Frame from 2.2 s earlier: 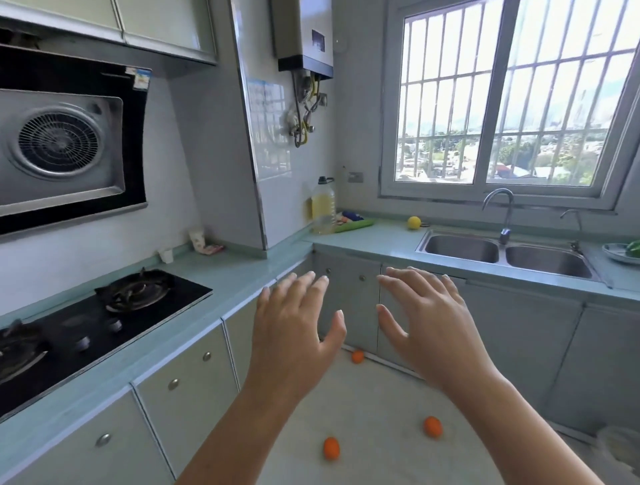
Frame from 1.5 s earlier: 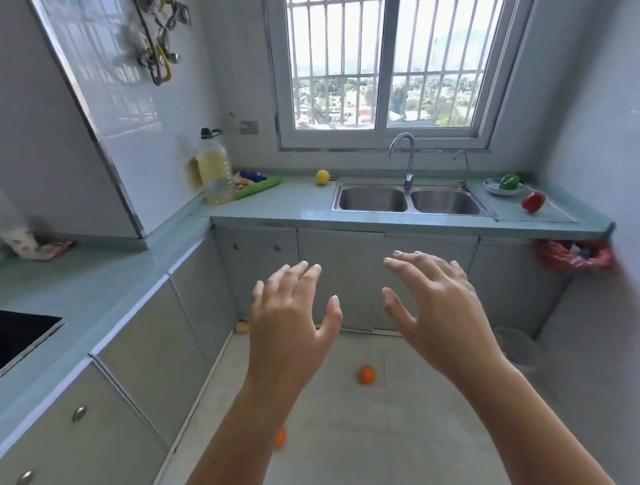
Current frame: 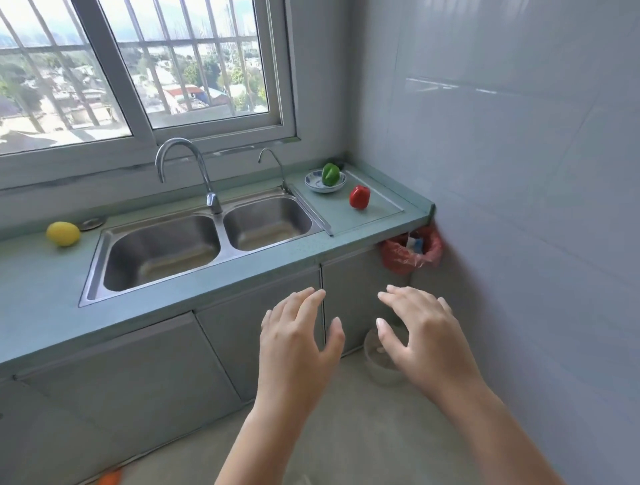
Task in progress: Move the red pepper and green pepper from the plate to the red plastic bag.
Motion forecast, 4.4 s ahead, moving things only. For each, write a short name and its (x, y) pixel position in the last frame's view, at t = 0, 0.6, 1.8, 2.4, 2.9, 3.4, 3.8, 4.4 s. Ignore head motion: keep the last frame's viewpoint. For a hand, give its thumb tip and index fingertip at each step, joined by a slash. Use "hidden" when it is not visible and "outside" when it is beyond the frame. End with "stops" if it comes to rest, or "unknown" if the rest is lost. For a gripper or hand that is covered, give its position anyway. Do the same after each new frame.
red bell pepper: (359, 197) (359, 197) (359, 197) (354, 194) (357, 186) (356, 182) (349, 172) (329, 164)
green bell pepper: (330, 174) (330, 174) (330, 174) (330, 174) (332, 173) (330, 171) (320, 160) (299, 159)
left hand: (334, 319)/(323, 294) (289, 209)/(287, 203) (331, 175)/(331, 174) (334, 177)/(334, 172) (336, 179)/(333, 168) (335, 176)/(331, 164) (326, 166)/(321, 150) (307, 166)/(298, 148)
right hand: (382, 318)/(379, 297) (307, 206)/(313, 203) (352, 191)/(359, 183) (344, 190)/(352, 181) (347, 183)/(356, 173) (345, 179)/(355, 169) (339, 170)/(347, 157) (320, 165)/(326, 148)

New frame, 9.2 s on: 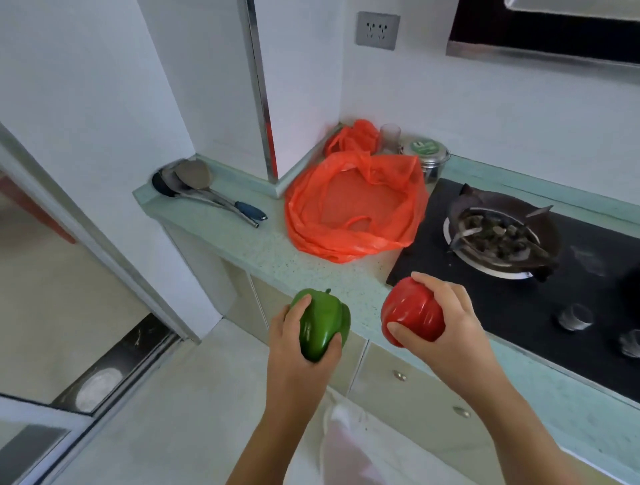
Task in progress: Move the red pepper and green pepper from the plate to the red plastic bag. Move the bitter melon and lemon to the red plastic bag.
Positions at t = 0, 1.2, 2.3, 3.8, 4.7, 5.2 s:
red bell pepper: (412, 311) (378, 160) (380, 161) (376, 142) hidden hidden
green bell pepper: (322, 323) (342, 150) (356, 155) (352, 141) hidden hidden
left hand: (338, 338)/(318, 298) (351, 173)/(346, 155) (365, 180)/(360, 159) (403, 194)/(417, 188) outside unknown
right hand: (389, 329)/(411, 275) (366, 175)/(387, 159) (370, 172)/(397, 163) (413, 211)/(438, 205) outside unknown

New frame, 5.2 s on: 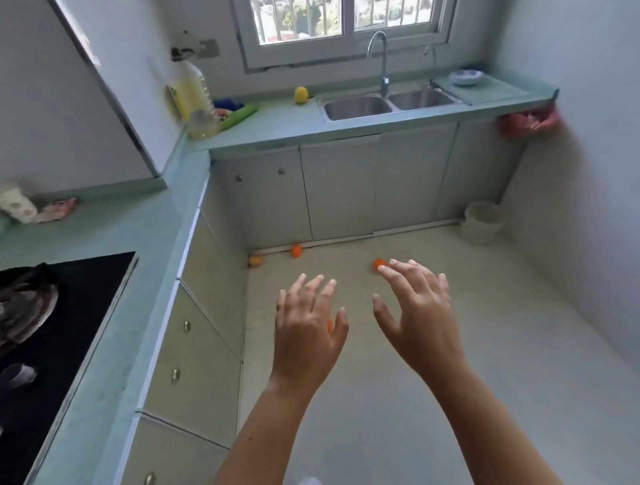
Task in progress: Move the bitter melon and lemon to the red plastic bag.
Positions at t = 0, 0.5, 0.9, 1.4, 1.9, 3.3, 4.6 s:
left hand: (340, 308)/(332, 285) (346, 210)/(342, 202) (328, 162)/(325, 157) (330, 129)/(325, 127) (314, 103)/(308, 103) (260, 89)/(257, 92) (253, 110)/(247, 108)
right hand: (378, 294)/(381, 270) (372, 204)/(377, 195) (346, 153)/(351, 150) (344, 120)/(346, 119) (329, 93)/(329, 95) (278, 84)/(279, 81) (297, 99)/(298, 94)

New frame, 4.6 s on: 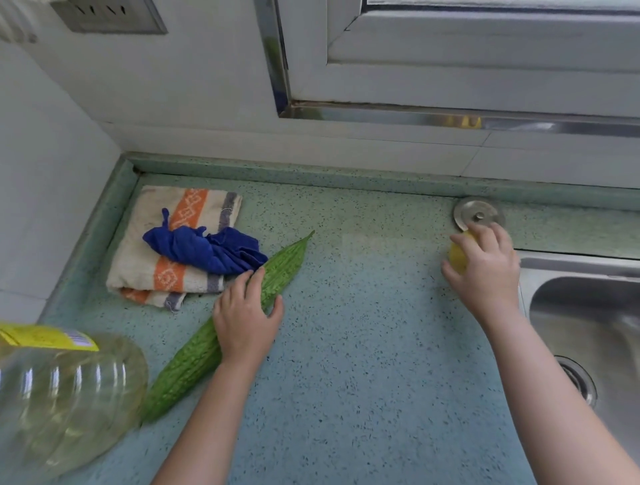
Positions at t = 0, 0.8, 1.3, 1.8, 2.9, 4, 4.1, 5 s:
green bitter melon: (226, 325) (240, 343) outside outside hidden hidden hidden hidden
yellow lemon: (464, 254) (478, 273) (440, 428) outside hidden hidden hidden hidden
left hand: (278, 295)/(259, 269) (289, 311)/(273, 273) (283, 429)/(249, 365) outside unknown
right hand: (445, 268)/(454, 246) (453, 282)/(476, 244) (399, 433)/(428, 364) outside unknown

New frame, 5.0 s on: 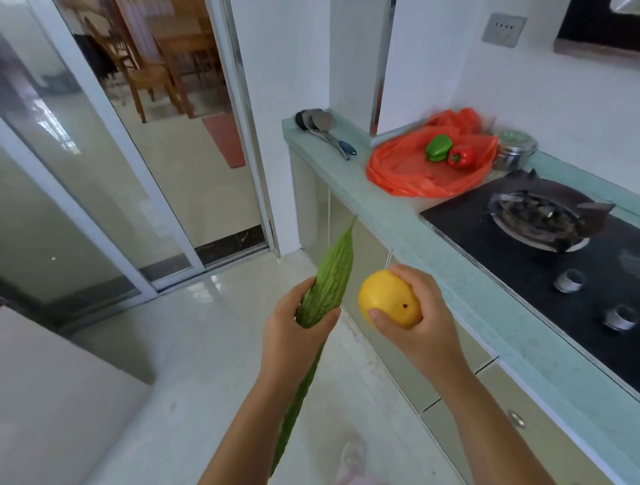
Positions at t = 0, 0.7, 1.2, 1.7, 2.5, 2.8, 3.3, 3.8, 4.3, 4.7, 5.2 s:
green bitter melon: (313, 326) (331, 190) (310, 129) (344, 114) (439, 148) (444, 159) (444, 164) (418, 150) stops
yellow lemon: (389, 300) (386, 171) (350, 117) (377, 114) (457, 129) (460, 136) (455, 136) (430, 124) (421, 132) (420, 135) (418, 121)
left hand: (337, 308)/(318, 274) (346, 189)/(337, 171) (326, 132)/(322, 119) (358, 122)/(360, 110) (442, 157)/(450, 150) (448, 166)/(455, 159) (450, 169)/(456, 162) (411, 138)/(414, 132) (398, 136)/(400, 128) (404, 133)/(408, 126) (415, 120)/(420, 122)
right hand: (372, 313)/(386, 265) (376, 183)/(388, 164) (346, 133)/(360, 113) (374, 132)/(388, 112) (446, 145)/(467, 139) (448, 151)/(471, 144) (445, 153)/(467, 144) (420, 136)/(438, 129) (412, 139)/(431, 138) (410, 140)/(433, 140) (425, 139)/(436, 138)

